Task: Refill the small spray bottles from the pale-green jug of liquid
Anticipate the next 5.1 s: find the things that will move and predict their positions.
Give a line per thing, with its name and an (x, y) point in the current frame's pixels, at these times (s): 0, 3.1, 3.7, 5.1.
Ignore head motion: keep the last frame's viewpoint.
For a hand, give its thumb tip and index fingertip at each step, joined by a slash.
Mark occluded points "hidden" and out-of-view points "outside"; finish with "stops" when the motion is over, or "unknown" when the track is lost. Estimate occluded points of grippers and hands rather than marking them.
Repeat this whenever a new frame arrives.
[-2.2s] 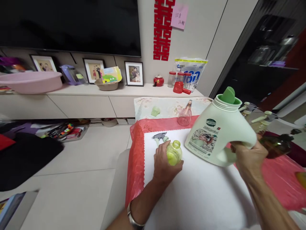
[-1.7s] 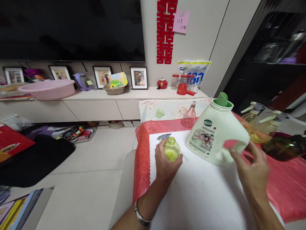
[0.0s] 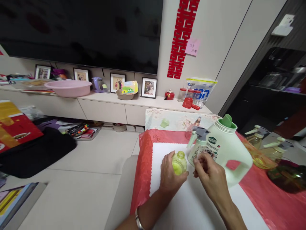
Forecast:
small yellow-green bottle: (179, 164) (190, 172) (188, 177) (186, 174)
grey trigger spray head: (199, 135) (192, 162) (190, 161) (187, 162)
left hand: (184, 172)/(175, 152) (202, 170)/(197, 155) (195, 163)/(190, 158) (189, 166)/(187, 157)

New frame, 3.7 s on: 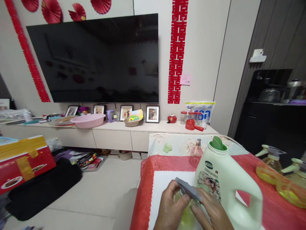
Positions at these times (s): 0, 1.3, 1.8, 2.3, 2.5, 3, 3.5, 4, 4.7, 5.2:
left hand: (192, 193)/(189, 187) (189, 198)/(187, 187) (185, 198)/(188, 188) (183, 198)/(185, 192) (183, 199)/(186, 191) (181, 197)/(183, 192) stops
right hand: (192, 204)/(188, 186) (198, 205)/(194, 198) (194, 199)/(190, 184) (191, 199)/(187, 185) (190, 200)/(188, 188) (190, 199)/(186, 185) (190, 200)/(186, 186) (188, 200)/(185, 185) (189, 200)/(186, 189) (189, 200)/(185, 189)

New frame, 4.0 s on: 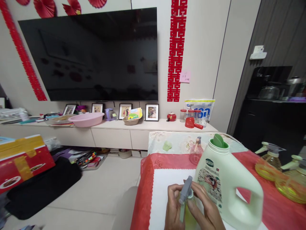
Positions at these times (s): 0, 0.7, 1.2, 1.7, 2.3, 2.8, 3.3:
right hand: (189, 198)/(186, 183) (190, 198)/(186, 187) stops

